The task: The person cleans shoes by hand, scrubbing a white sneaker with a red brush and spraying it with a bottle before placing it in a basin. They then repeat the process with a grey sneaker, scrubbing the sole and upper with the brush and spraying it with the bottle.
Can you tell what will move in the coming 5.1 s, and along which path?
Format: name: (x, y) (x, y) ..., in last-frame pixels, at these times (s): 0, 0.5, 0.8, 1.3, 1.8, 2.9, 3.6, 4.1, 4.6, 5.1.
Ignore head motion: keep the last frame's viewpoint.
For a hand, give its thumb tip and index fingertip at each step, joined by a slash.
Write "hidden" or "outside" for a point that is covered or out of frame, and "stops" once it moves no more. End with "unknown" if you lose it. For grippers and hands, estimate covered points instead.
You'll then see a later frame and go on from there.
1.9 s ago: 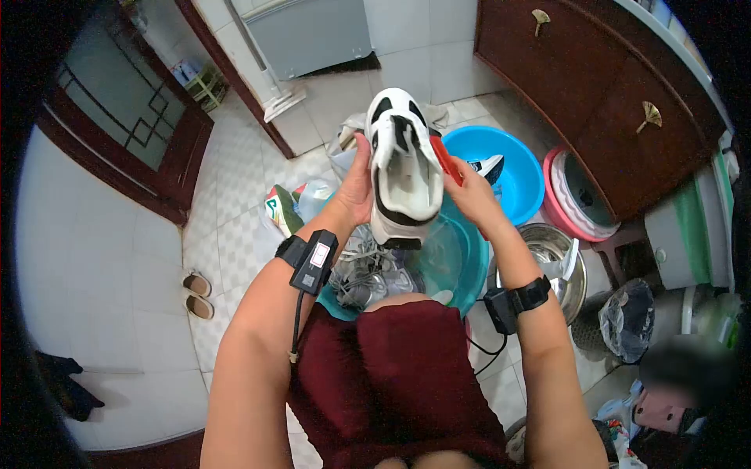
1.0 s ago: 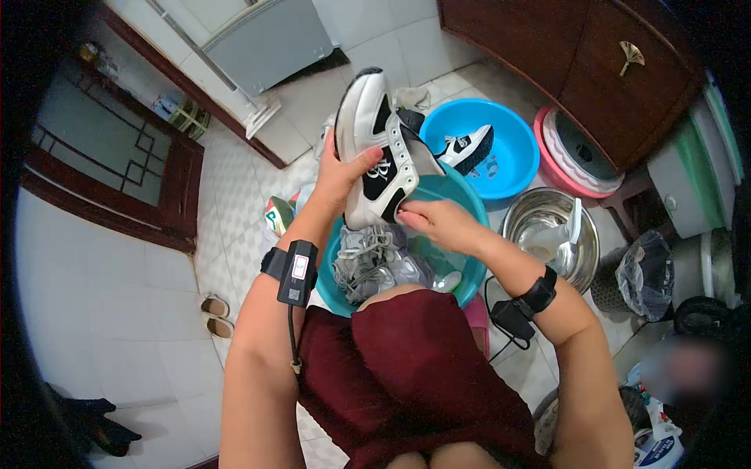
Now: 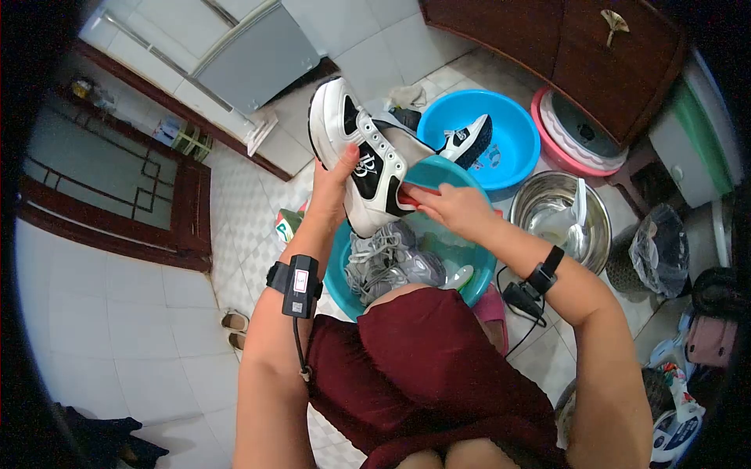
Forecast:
white and black sneaker: (360, 159) (362, 153) (360, 160) (329, 159) (366, 161) (366, 164) (359, 162) (354, 167) (338, 168) (340, 155)
red scrub brush: (420, 191) (407, 213) (424, 189) (436, 179) (415, 203) (417, 179) (409, 228) (405, 204) (384, 173) (352, 199)
left hand: (353, 147)/(348, 133) (364, 146)/(332, 124) (349, 145)/(358, 140) (293, 142)/(323, 128) (353, 153)/(366, 142) (348, 144)/(368, 144) (352, 151)/(346, 140) (334, 147)/(342, 141) (315, 143)/(329, 141) (319, 143)/(309, 154)
right hand: (425, 212)/(410, 189) (404, 202)/(392, 193) (427, 206)/(410, 182) (446, 191)/(439, 157) (416, 214)/(398, 198) (420, 199)/(402, 181) (402, 223)/(383, 213) (410, 212)/(394, 194) (396, 192)/(390, 159) (367, 227)/(348, 202)

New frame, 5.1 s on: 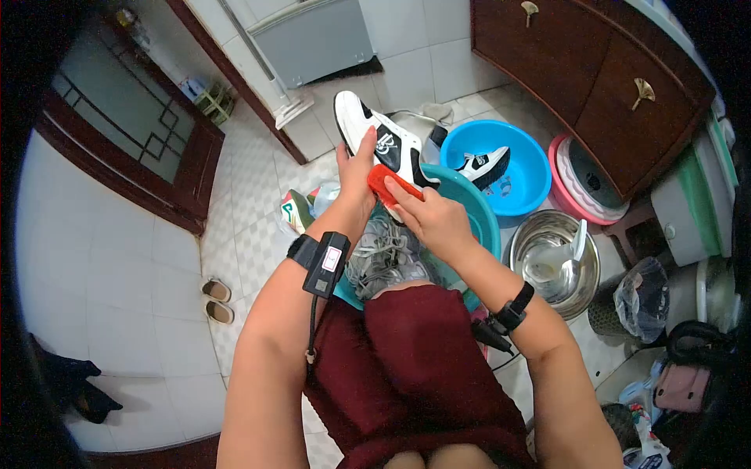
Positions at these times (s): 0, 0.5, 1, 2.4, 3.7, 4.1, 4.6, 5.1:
white and black sneaker: (383, 147) (362, 142) (349, 139) (371, 133) (397, 166) (398, 166) (394, 174) (400, 172)
red scrub brush: (393, 186) (401, 207) (437, 214) (371, 153) (383, 82) (382, 84) (363, 127) (369, 118)
left hand: (371, 129)/(351, 139) (343, 120)/(324, 138) (325, 118)/(323, 126) (333, 122)/(355, 117) (397, 162)/(377, 136) (398, 163)/(380, 134) (396, 162)/(381, 131) (398, 169)/(387, 137)
right hand: (400, 216)/(390, 188) (409, 231)/(395, 205) (441, 235)/(432, 210) (393, 175)/(365, 150) (391, 97)/(382, 73) (389, 98)/(381, 75) (381, 147)/(360, 122) (388, 133)/(368, 106)

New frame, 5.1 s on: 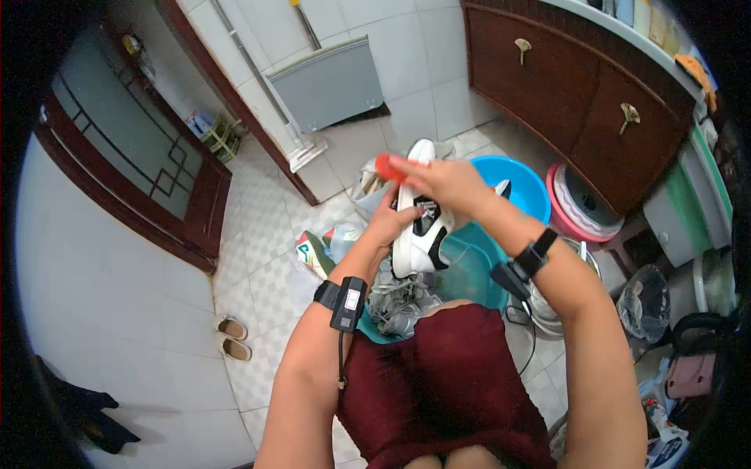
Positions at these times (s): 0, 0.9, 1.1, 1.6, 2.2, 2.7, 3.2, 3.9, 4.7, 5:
white and black sneaker: (421, 216) (412, 203) (406, 203) (420, 205) (408, 197) (437, 212) (448, 250) (441, 255) stops
red scrub brush: (395, 170) (422, 118) (409, 150) (422, 124) (466, 215) (464, 207) (477, 237) (442, 278) (441, 282) (439, 274)
left hand: (420, 214)/(407, 184) (395, 198)/(411, 188) (397, 187)/(404, 179) (418, 196)/(417, 185) (390, 182)/(408, 179) (419, 190)/(433, 197) (444, 282)/(445, 277) (425, 300)/(433, 282) (421, 303)/(432, 281) (424, 297)/(433, 282)
right hand: (413, 183)/(395, 160) (433, 123)/(428, 97) (416, 166)/(412, 132) (432, 127)/(422, 117) (442, 182)/(434, 192) (464, 203)/(441, 208) (457, 249)/(454, 245) (453, 279)/(442, 254) (453, 285)/(444, 253) (446, 275)/(442, 248)

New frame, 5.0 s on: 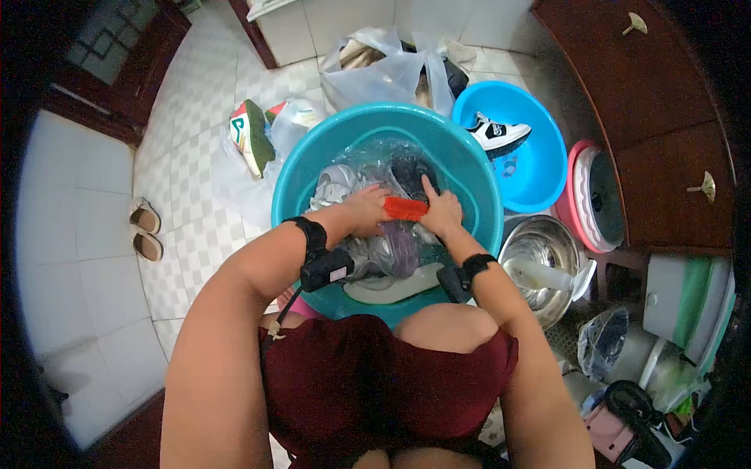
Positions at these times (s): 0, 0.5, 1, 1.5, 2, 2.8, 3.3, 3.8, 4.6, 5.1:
white and black sneaker: (413, 183) (436, 175) (421, 183) (430, 184) (417, 184) (444, 151) (476, 177) (508, 179) (511, 172) (512, 166)
red scrub brush: (408, 209) (429, 212) (408, 219) (423, 220) (408, 212) (443, 198) (525, 185) (548, 199) (555, 195) (530, 199)
right hand: (416, 213)/(424, 176) (438, 216)/(449, 174) (420, 228)/(426, 182) (427, 228)/(440, 185) (418, 222)/(423, 180) (446, 201)/(464, 155) (501, 181)/(484, 174) (533, 189)/(517, 172) (537, 182)/(520, 168) (528, 184)/(511, 181)

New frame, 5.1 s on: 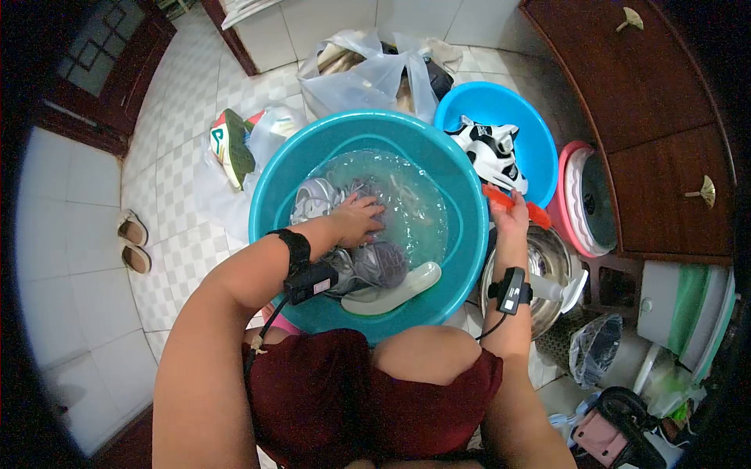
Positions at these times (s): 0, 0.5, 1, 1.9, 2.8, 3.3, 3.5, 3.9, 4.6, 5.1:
red scrub brush: (519, 205) (385, 212) (405, 217) (409, 186) (411, 223) (434, 195) (437, 175) (409, 169) (216, 246) (254, 259)
grey and lilac sneaker: (379, 242) (373, 240) (382, 238) (387, 210) (383, 216) (384, 192) (387, 180) (373, 189) stops
left hand: (368, 242)/(379, 228) (348, 201)/(343, 191) (340, 238)/(340, 224) (374, 243)/(361, 234) (383, 223)/(382, 213) (362, 213)/(380, 192) (367, 198)/(384, 181) (353, 182)/(377, 177) (356, 193)/(378, 188) (354, 191)/(374, 190)
right hand: (516, 189)/(499, 186) (377, 235)/(394, 219) (391, 253)/(397, 225) (389, 201)/(412, 190) (396, 220)/(396, 222) (418, 200)/(415, 183) (398, 209)/(428, 162) (406, 205)/(428, 169) (340, 289)/(310, 208) (349, 287)/(329, 215)

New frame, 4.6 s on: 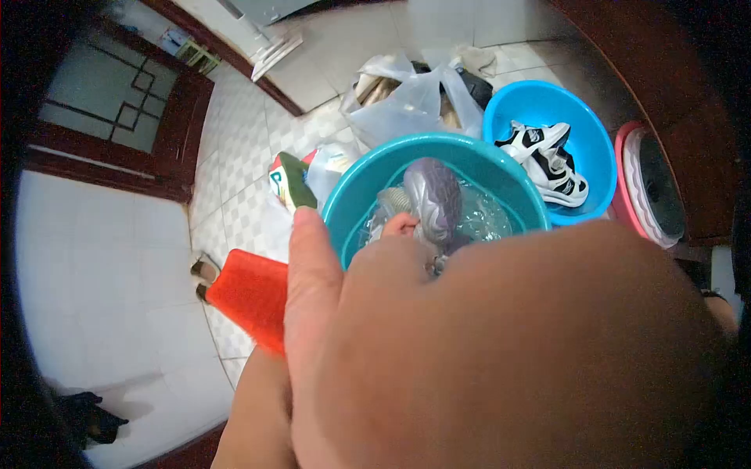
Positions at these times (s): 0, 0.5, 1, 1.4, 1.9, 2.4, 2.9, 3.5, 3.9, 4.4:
red scrub brush: (258, 303) (296, 309) (218, 330) (439, 206) (490, 174) (530, 141) (539, 130) (482, 150) (524, 114) (540, 231)
grey and lilac sneaker: (432, 209) (434, 213) (435, 219) (435, 233) (442, 190) (464, 181) (436, 159) (439, 159) (450, 167) (476, 172)
left hand: (414, 221)/(435, 212) (412, 219)/(433, 215) (415, 216)/(435, 210) (414, 209)/(432, 198) (421, 186)/(450, 179) (433, 157)/(458, 157) (427, 127)/(434, 118) (436, 125)/(443, 117) (444, 131)/(454, 125) (440, 127)/(457, 122)
right hand: (376, 332)/(336, 263) (388, 328)/(359, 266) (404, 319)/(379, 259) (481, 250)/(481, 193) (466, 208)/(480, 153) (462, 191)/(508, 117) (544, 143)/(535, 121) (495, 175)/(516, 124) (530, 150)/(543, 116) (533, 142)/(503, 128)

